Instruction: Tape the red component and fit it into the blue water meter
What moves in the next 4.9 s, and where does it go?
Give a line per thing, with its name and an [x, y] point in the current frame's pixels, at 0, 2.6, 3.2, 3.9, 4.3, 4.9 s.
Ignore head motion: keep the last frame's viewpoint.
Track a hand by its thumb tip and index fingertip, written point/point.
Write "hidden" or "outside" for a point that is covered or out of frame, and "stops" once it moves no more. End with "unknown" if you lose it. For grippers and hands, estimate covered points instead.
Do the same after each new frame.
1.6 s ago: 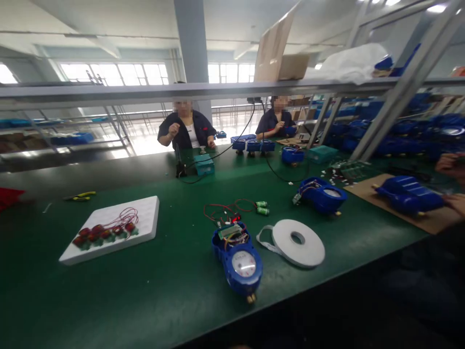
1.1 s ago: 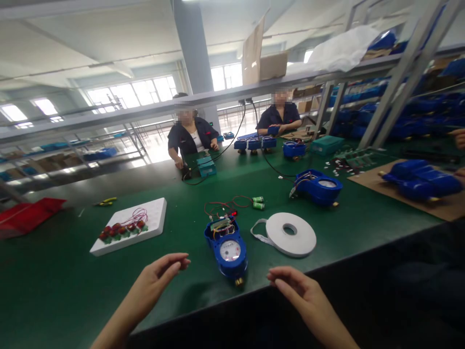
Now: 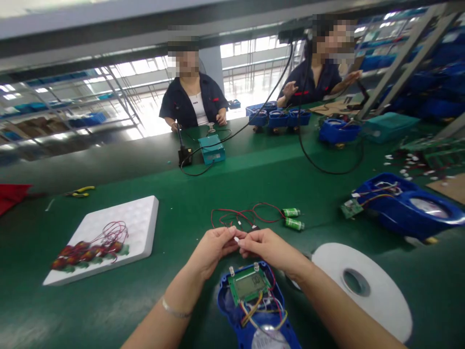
white foam tape roll: [358, 287] outside hidden hidden hidden hidden
right hand: [236, 241]/[242, 254] outside unknown

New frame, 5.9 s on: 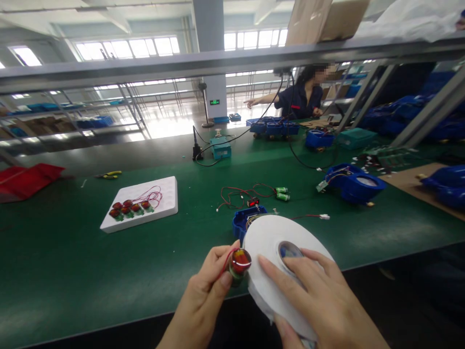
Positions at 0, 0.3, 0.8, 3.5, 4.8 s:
blue water meter: [243, 223] [243, 223] [243, 223] [243, 223] [258, 236]
white foam tape roll: [290, 269] [293, 267] [292, 264] [321, 228] [321, 228]
red-capped green battery component: [239, 264] [242, 272] [242, 276] hidden [243, 213]
left hand: [233, 269]/[243, 247] [247, 286]/[242, 263] [250, 293]/[246, 262] [226, 219]/[217, 210] [241, 219]/[232, 218]

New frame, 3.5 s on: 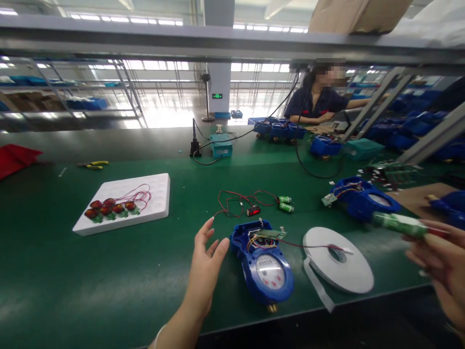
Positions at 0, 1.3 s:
left hand: [225, 237]/[213, 222] [242, 237]/[230, 230]

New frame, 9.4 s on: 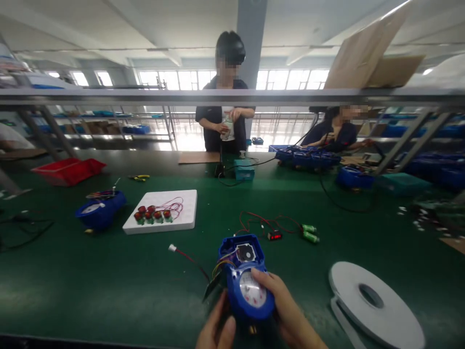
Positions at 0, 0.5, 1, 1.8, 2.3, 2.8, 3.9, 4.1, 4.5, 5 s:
blue water meter: [246, 279] [239, 279] [238, 280] [236, 281] [233, 276] [234, 277] [243, 284] stops
green circuit board with LCD: [212, 285] [212, 285] [212, 285] [212, 285] hidden hidden [256, 239] [249, 232] [238, 236] [237, 242]
left hand: [231, 312]/[233, 289] [228, 289]/[218, 272] [213, 282]/[220, 280] [224, 253]/[229, 253] [222, 251]/[232, 255] [210, 249]/[216, 249] [244, 265]/[244, 236] [232, 254]/[219, 228] [234, 245]/[223, 224] [226, 241]/[226, 242]
right hand: [250, 266]/[242, 270] [244, 271]/[239, 266] [256, 246]/[251, 242] [255, 244]/[249, 245] [250, 242]/[245, 244] [252, 265]/[253, 247] [262, 248]/[256, 243] [257, 235]/[251, 234] [248, 234]/[240, 230] [247, 244]/[244, 234]

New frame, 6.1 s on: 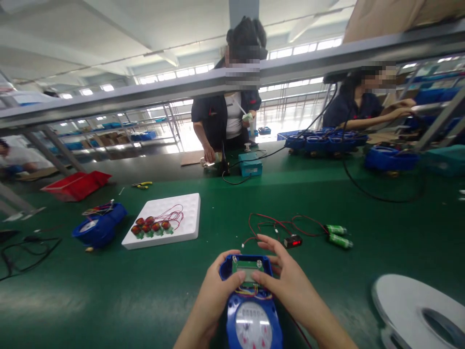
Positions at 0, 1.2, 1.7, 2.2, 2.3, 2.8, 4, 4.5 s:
blue water meter: [251, 308] [242, 303] stops
left hand: [246, 269]/[236, 251] [246, 237]/[242, 245] [260, 234]/[258, 240] [262, 231]/[263, 239] [262, 232]/[264, 240] [261, 232]/[262, 240] [260, 235]/[261, 240] [208, 246]/[202, 243]
right hand: [255, 271]/[257, 238] [276, 255]/[271, 262] [259, 243]/[262, 256] [254, 243]/[265, 257] [254, 243]/[264, 257] [257, 244]/[265, 257] [287, 254]/[279, 256] [449, 326]/[440, 318]

